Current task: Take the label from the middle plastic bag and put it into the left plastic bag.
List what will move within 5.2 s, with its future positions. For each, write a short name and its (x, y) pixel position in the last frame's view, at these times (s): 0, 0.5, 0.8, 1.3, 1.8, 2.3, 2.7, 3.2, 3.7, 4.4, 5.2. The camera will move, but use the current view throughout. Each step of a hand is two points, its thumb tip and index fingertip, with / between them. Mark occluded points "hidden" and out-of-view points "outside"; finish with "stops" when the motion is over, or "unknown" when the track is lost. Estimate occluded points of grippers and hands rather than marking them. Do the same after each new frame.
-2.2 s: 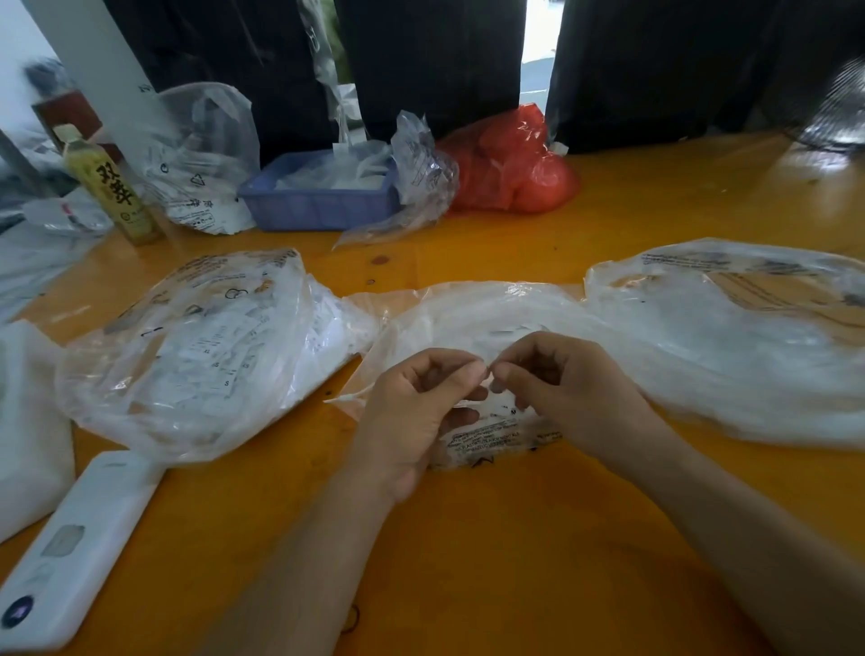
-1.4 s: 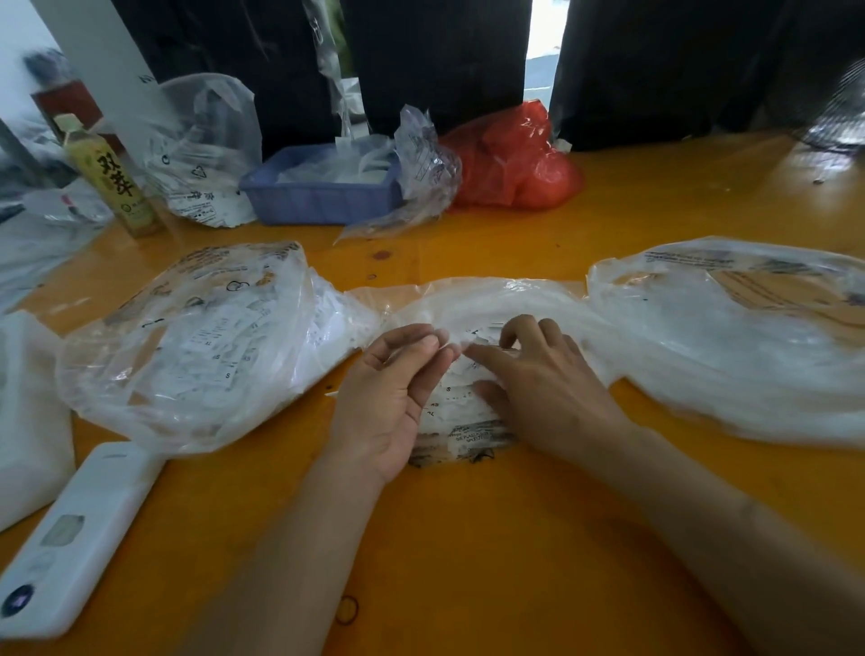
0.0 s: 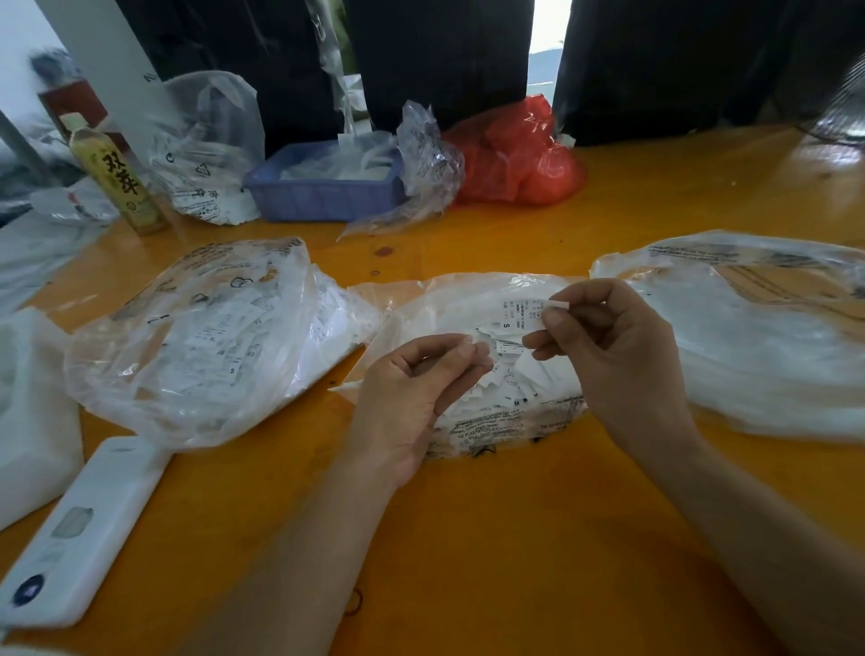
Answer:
white printed label: (532, 314) (520, 322) (514, 328) (489, 356) (478, 363) (389, 357) (311, 351) (203, 344) stops
small clear pouch: hidden hidden hidden hidden hidden hidden hidden (541, 288) (475, 338) (434, 332) (472, 349)
left hand: (471, 349)/(471, 339) (468, 340)/(481, 340) (471, 341)/(483, 340) (471, 345)/(472, 335) (479, 347)/(472, 327) (236, 314)/(251, 286) (222, 333)/(229, 317) (453, 327)/(481, 326) (489, 347)/(480, 338) (434, 327)/(426, 323) (469, 342)/(466, 339)
right hand: (552, 311)/(556, 305) (535, 321)/(537, 305) (530, 327)/(534, 310) (514, 343)/(513, 319) (506, 351)/(507, 338) (683, 268)/(674, 283) (712, 308)/(709, 331) (567, 303)/(567, 304) (503, 346)/(505, 357) (491, 365)/(486, 350) (534, 327)/(546, 302)

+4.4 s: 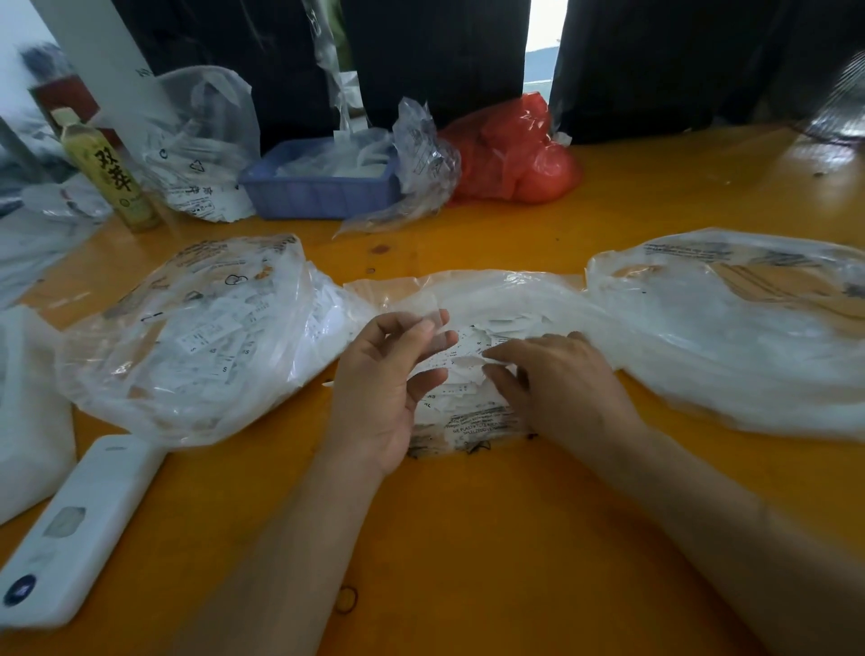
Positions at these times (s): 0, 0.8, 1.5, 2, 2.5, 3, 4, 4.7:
white printed label: hidden (527, 349) (518, 369) (531, 346) (542, 326) (524, 330) (448, 354) (225, 304)
small clear pouch: (430, 329) (468, 347) (477, 349) (471, 359) (461, 343) (478, 342) (455, 356) (224, 303)
left hand: (430, 324)/(422, 321) (465, 339)/(462, 336) (459, 334)/(468, 339) (487, 350)/(487, 341) (453, 339)/(456, 330) (467, 342)/(478, 338) (475, 339)/(478, 339) (190, 301)/(202, 282)
right hand: (487, 362)/(483, 347) (530, 324)/(542, 299) (530, 312)/(491, 336) (493, 357)/(495, 369) (534, 317)/(537, 304) (530, 326)/(527, 314) (495, 352)/(487, 347) (658, 269)/(653, 282)

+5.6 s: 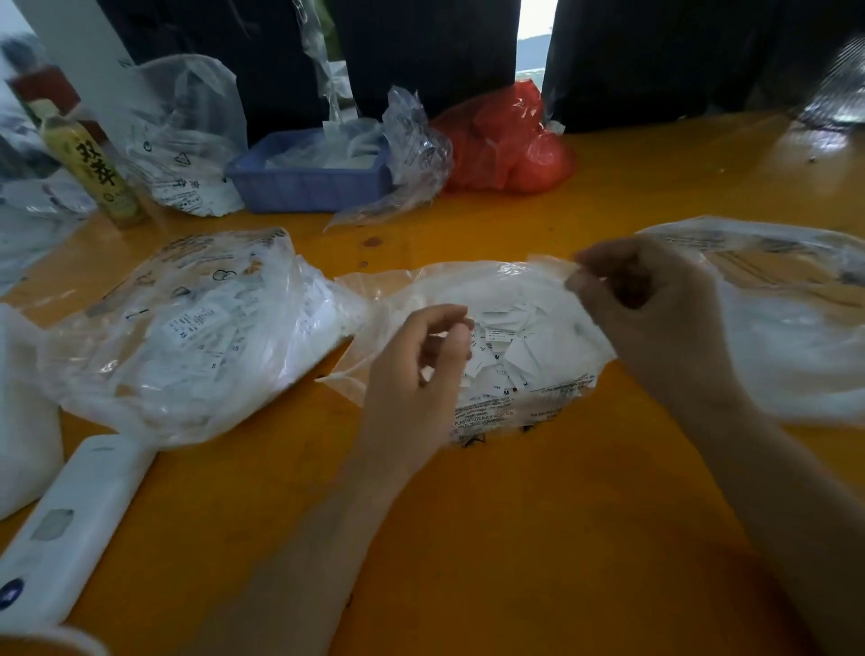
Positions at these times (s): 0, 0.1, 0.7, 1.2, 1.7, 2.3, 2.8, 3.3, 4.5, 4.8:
white printed label: hidden hidden hidden hidden hidden (522, 295) (506, 312) (502, 320) (501, 319) (496, 327)
small clear pouch: (554, 272) (513, 298) (464, 357) (419, 325) (420, 324) (469, 335) (479, 338) (483, 338) (484, 344) (480, 354)
left hand: (468, 323)/(471, 309) (487, 333)/(483, 306) (467, 327)/(468, 332) (418, 307)/(421, 304) (406, 310)/(412, 308) (460, 340)/(465, 323) (477, 346)/(477, 323) (476, 348)/(478, 326) (477, 352)/(484, 329) (468, 343)/(470, 326)
right hand: (576, 276)/(581, 260) (531, 310)/(535, 282) (475, 356)/(484, 375) (483, 362)/(482, 359) (486, 350)/(491, 348) (544, 296)/(548, 288) (527, 311)/(534, 299) (525, 314)/(531, 304) (531, 306)/(539, 297) (525, 314)/(525, 305)

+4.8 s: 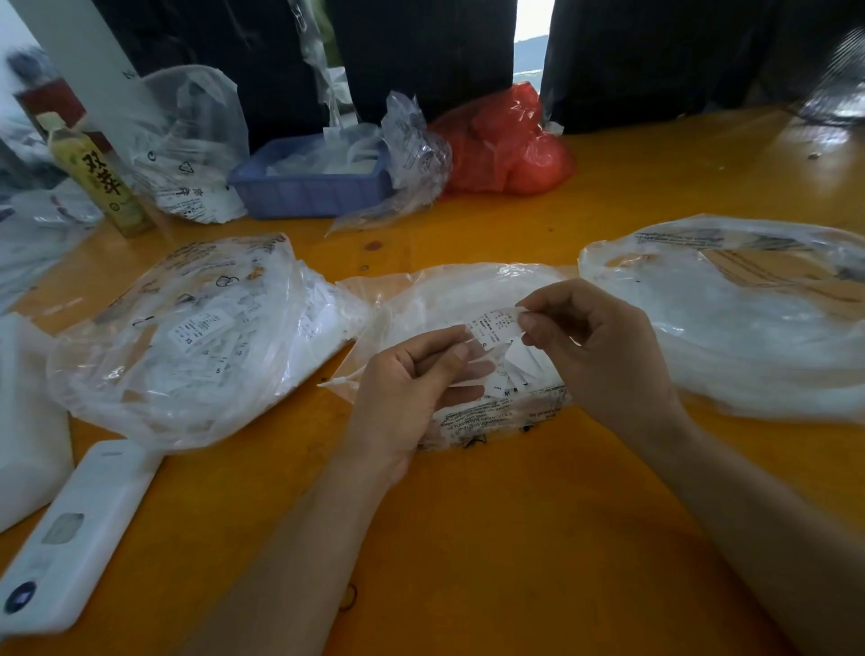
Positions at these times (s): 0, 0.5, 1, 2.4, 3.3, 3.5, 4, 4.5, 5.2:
white printed label: (495, 329) (485, 351) (469, 350) (190, 317) stops
white printed label: hidden hidden hidden hidden hidden hidden (506, 321) (521, 318) (526, 305)
small clear pouch: hidden hidden hidden (526, 267) (428, 333) (428, 329) (427, 326) (449, 335) (464, 338)
left hand: (467, 345)/(470, 328) (468, 346)/(475, 333) (460, 349)/(460, 312) (469, 328)/(478, 306) (425, 319)/(419, 313) (419, 319)/(418, 307) (418, 321)/(421, 305) (443, 336)/(439, 320) (460, 338)/(458, 323)
right hand: (524, 315)/(523, 307) (506, 333)/(504, 313) (502, 340)/(500, 327) (557, 292)/(555, 275) (467, 380)/(465, 346) (484, 354)/(484, 357) (535, 302)/(527, 311) (527, 320)/(531, 294) (527, 306)/(524, 304)

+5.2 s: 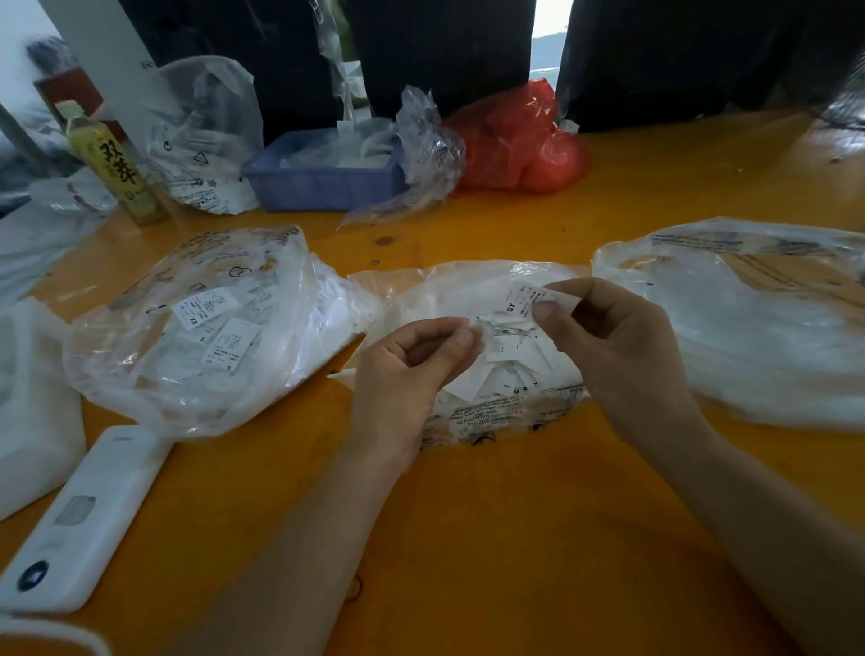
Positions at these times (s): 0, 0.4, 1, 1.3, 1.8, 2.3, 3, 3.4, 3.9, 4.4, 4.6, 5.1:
white printed label: (541, 302) (525, 319) (501, 352) (489, 347) (440, 314) (197, 307) stops
white printed label: hidden hidden hidden hidden hidden hidden hidden hidden hidden hidden (501, 333) (553, 302)
small clear pouch: (476, 334) (486, 338) (495, 349) (488, 348) (439, 316) (196, 308) hidden hidden hidden hidden hidden hidden
small clear pouch: hidden hidden hidden hidden hidden hidden (500, 341) (492, 348) (428, 335) (443, 337) (454, 337) (486, 345)
left hand: (471, 334)/(469, 319) (473, 332)/(477, 321) (477, 343)/(483, 328) (475, 336)/(477, 324) (420, 319)/(427, 284) (231, 329)/(236, 320) (517, 351)/(495, 298) (472, 335)/(490, 333) (436, 322)/(434, 334) (443, 320)/(450, 316) (450, 330)/(450, 321) (485, 339)/(492, 332)
right hand: (540, 303)/(537, 302) (536, 311)/(533, 296) (521, 335)/(502, 319) (509, 335)/(507, 325) (533, 318)/(532, 308) (675, 309)/(669, 309) (514, 323)/(507, 349) (508, 324)/(503, 349) (508, 331)/(511, 346) (503, 342)/(493, 334) (512, 328)/(506, 315) (553, 296)/(550, 285)

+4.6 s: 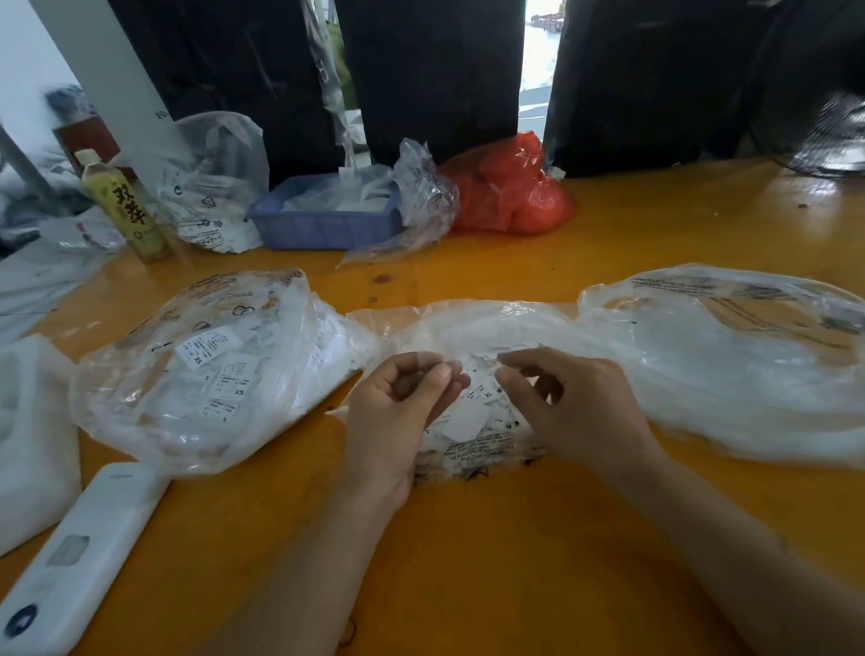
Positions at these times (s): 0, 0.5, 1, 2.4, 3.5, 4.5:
white printed label: (492, 372) (540, 345) (495, 365) (230, 344) (210, 347) (210, 347)
small clear pouch: (449, 375) (479, 383) (487, 380) (230, 344) hidden hidden
small clear pouch: hidden hidden hidden hidden (643, 286) (436, 364)
left hand: (445, 368)/(444, 359) (478, 377)/(484, 370) (489, 383)/(495, 374) (218, 364)/(227, 341) (428, 353)/(449, 343) (431, 364)/(428, 362)
right hand: (503, 366)/(497, 354) (541, 336)/(538, 326) (522, 355)/(514, 347) (654, 331)/(663, 316) (665, 269)/(666, 263) (639, 295)/(625, 281)

